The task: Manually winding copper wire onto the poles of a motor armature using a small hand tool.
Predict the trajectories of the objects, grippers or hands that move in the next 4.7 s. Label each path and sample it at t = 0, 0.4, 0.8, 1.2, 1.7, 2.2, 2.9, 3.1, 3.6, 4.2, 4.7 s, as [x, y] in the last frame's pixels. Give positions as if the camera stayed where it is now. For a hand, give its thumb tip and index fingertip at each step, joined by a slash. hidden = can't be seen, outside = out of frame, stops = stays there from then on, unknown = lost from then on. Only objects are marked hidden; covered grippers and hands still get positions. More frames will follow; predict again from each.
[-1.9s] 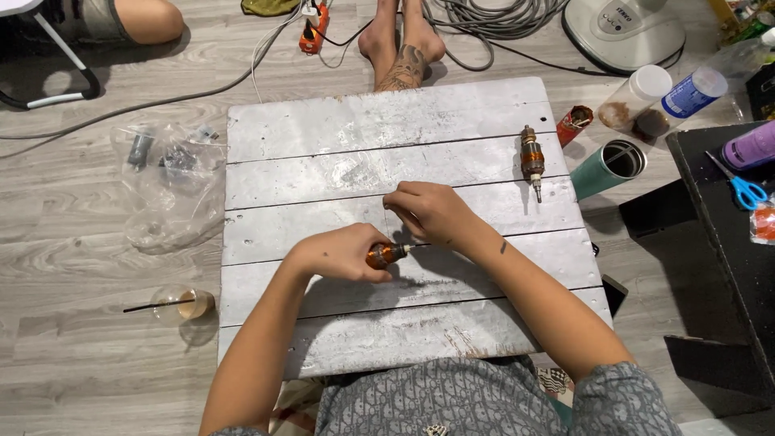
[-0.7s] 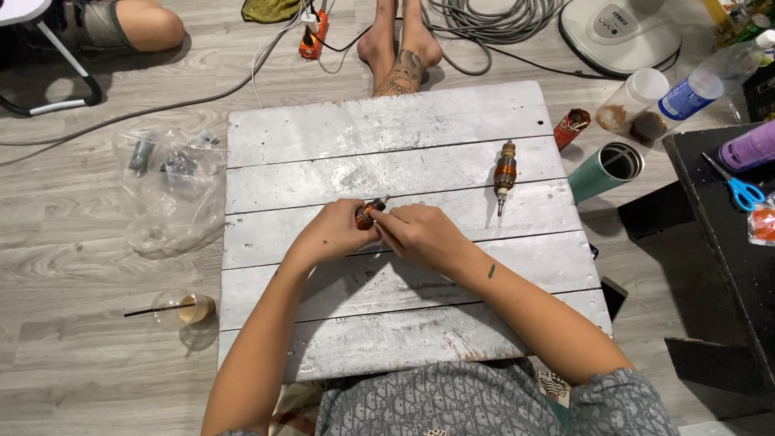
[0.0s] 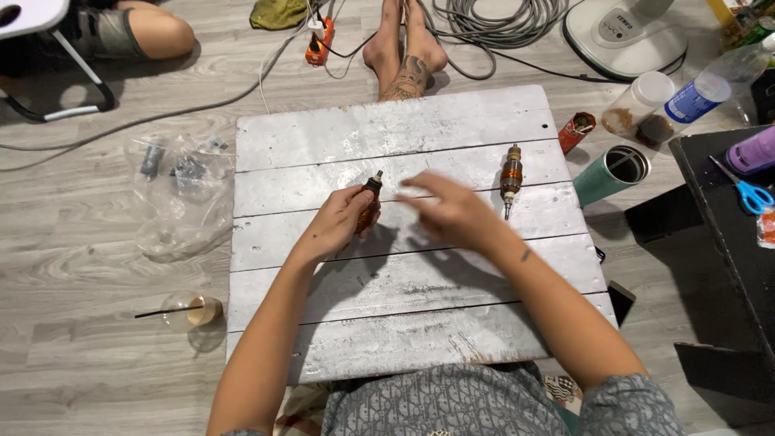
copper-wound motor armature: [367, 206] [353, 197] [340, 192] [291, 176] [185, 174] [157, 192] [382, 219] [408, 253] [390, 231] [375, 224] [393, 229]
copper-wound motor armature: [511, 177] [513, 183] [509, 183] [492, 155] [504, 165] [497, 139] stops
left hand: [369, 190]/[377, 215] [351, 175]/[364, 194] [331, 167]/[350, 182] [268, 157]/[293, 159] [153, 160]/[181, 160] [136, 165]/[166, 172] [408, 240]/[396, 230] [414, 277]/[403, 266] [401, 245]/[388, 248] [390, 235]/[379, 238] [400, 239]/[391, 243]
right hand: [417, 204]/[395, 195] [535, 161]/[498, 148] [528, 170]/[510, 157] [521, 166]/[516, 156] [532, 162]/[518, 146] [483, 146]/[471, 104] [406, 217]/[420, 239] [423, 230]/[427, 246] [413, 234]/[412, 234] [411, 227]/[409, 233] [402, 235]/[411, 234]

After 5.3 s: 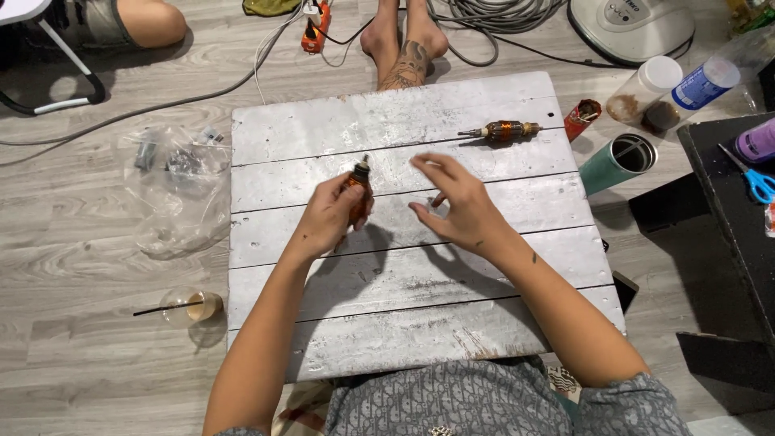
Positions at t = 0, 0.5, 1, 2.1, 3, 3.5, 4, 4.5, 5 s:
copper-wound motor armature: [357, 194] [310, 177] [296, 176] [365, 197] [354, 206] [399, 255] [365, 215] [381, 224] [387, 258]
left hand: [363, 183]/[373, 200] [309, 160]/[324, 170] [293, 157]/[309, 169] [380, 199]/[370, 208] [370, 225]/[363, 225] [410, 273]/[387, 280] [380, 233]/[377, 234] [404, 245]/[381, 250] [385, 279]/[375, 276]
right hand: [414, 202]/[410, 159] [427, 178]/[422, 177] [435, 174]/[432, 176] [394, 210]/[386, 213] [394, 225]/[390, 230] [403, 215]/[405, 221] [408, 217]/[396, 216] [395, 229]/[405, 232] [399, 216]/[397, 220]

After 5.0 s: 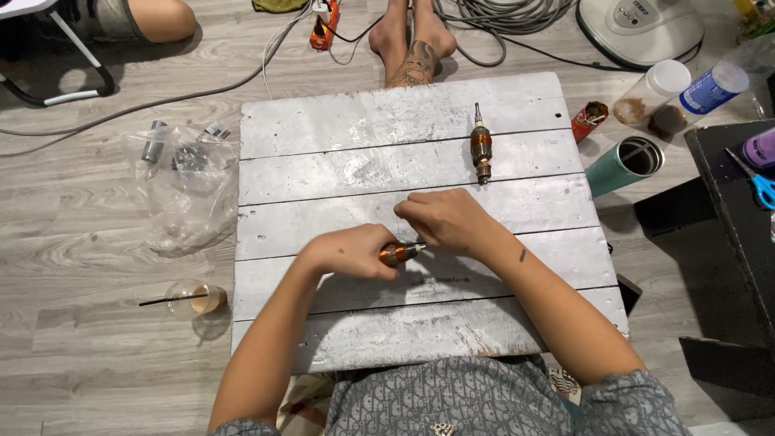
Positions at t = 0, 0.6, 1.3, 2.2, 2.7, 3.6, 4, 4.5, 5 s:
copper-wound motor armature: [395, 253] [387, 245] [388, 248] [392, 251] [362, 219] [391, 243] [383, 203] [398, 240] [378, 224]
left hand: [392, 274]/[382, 270] [397, 265]/[388, 265] [389, 271]/[380, 270] [396, 271]/[380, 269] [381, 243]/[372, 240] [402, 263]/[391, 261] [396, 215]/[387, 221] [398, 259]/[383, 262] [385, 242]/[380, 244]
right hand: [409, 211]/[407, 215] [407, 212]/[405, 214] [400, 209]/[401, 215] [398, 227]/[400, 231] [406, 223]/[402, 224] [410, 206]/[408, 209] [407, 218]/[401, 219] [407, 204]/[408, 211] [408, 221]/[405, 223]

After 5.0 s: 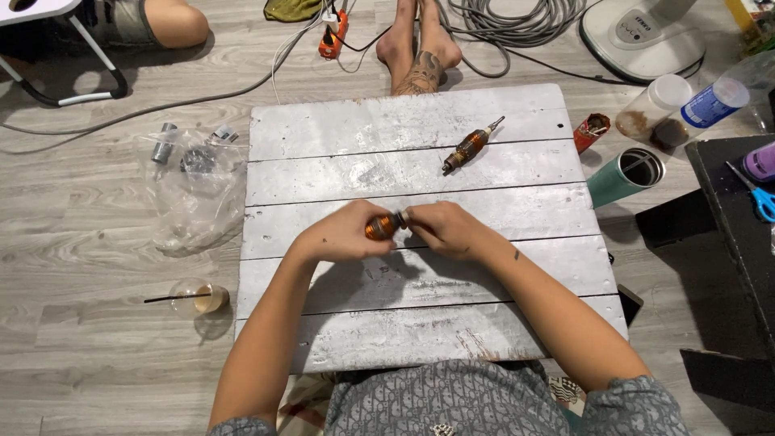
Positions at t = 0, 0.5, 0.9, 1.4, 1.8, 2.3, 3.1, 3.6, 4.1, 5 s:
copper-wound motor armature: [381, 226] [375, 206] [396, 248] [384, 218] [398, 249] [378, 213] [349, 188] [257, 166] [266, 170] [373, 202]
copper-wound motor armature: [472, 145] [472, 145] [472, 145] [472, 145] [472, 145] [472, 145] [412, 182] [448, 172] [481, 160] [481, 160]
left hand: [388, 244]/[383, 246] [383, 218]/[375, 218] [394, 265]/[376, 267] [395, 229]/[385, 233] [398, 268]/[378, 269] [386, 230]/[377, 231] [370, 186]/[362, 203] [254, 146]/[265, 155] [273, 147]/[281, 165] [392, 209]/[378, 220]
right hand: [411, 224]/[407, 226] [403, 232]/[401, 229] [408, 210]/[404, 217] [408, 221]/[408, 231] [406, 218]/[406, 225] [403, 226]/[405, 231] [427, 182]/[407, 164] [458, 181]/[452, 156] [481, 173]/[470, 126] [408, 214]/[400, 218]

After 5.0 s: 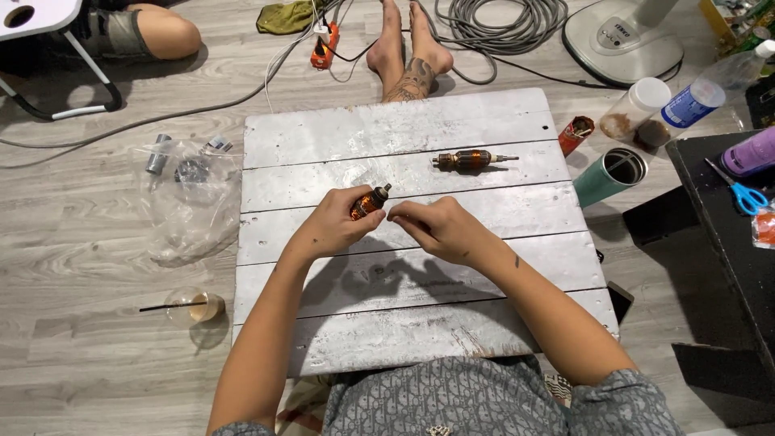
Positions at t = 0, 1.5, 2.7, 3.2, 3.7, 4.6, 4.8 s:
copper-wound motor armature: [366, 203] [376, 230] [374, 225] [381, 230] [367, 208] [375, 216] [374, 226]
left hand: [385, 210]/[372, 221] [392, 243]/[386, 246] [379, 237]/[371, 240] [385, 244]/[366, 252] [377, 220]/[365, 228] [382, 227]/[366, 236] [381, 235]/[375, 242]
right hand: [400, 215]/[392, 219] [409, 208]/[404, 216] [400, 220]/[393, 228] [402, 219]/[401, 222] [396, 219]/[395, 223] [402, 236]/[397, 240] [404, 224]/[391, 225]

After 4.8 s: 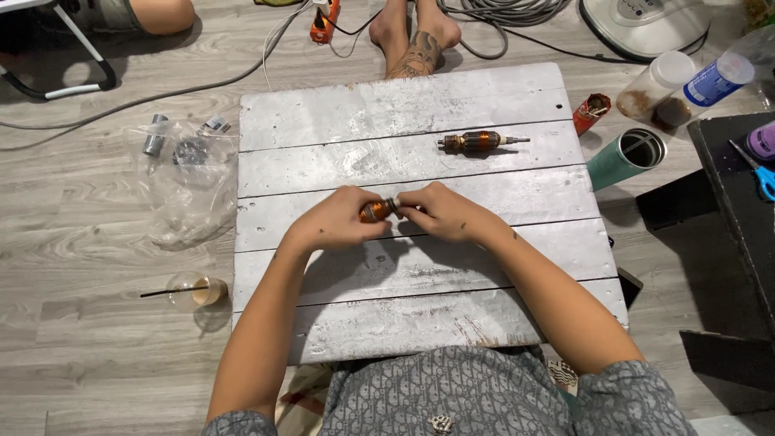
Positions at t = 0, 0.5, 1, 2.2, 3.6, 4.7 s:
copper-wound motor armature: [374, 212] [376, 202] [386, 224] [385, 230] [378, 200] [387, 187]
left hand: [382, 222]/[375, 228] [384, 212]/[374, 216] [387, 242]/[374, 243] [390, 244]/[387, 247] [387, 215]/[379, 220] [397, 198]/[380, 200]
right hand: [406, 210]/[393, 211] [404, 214]/[398, 214] [404, 208]/[395, 210] [406, 204]/[406, 211] [404, 206]/[400, 206] [409, 192]/[413, 200]

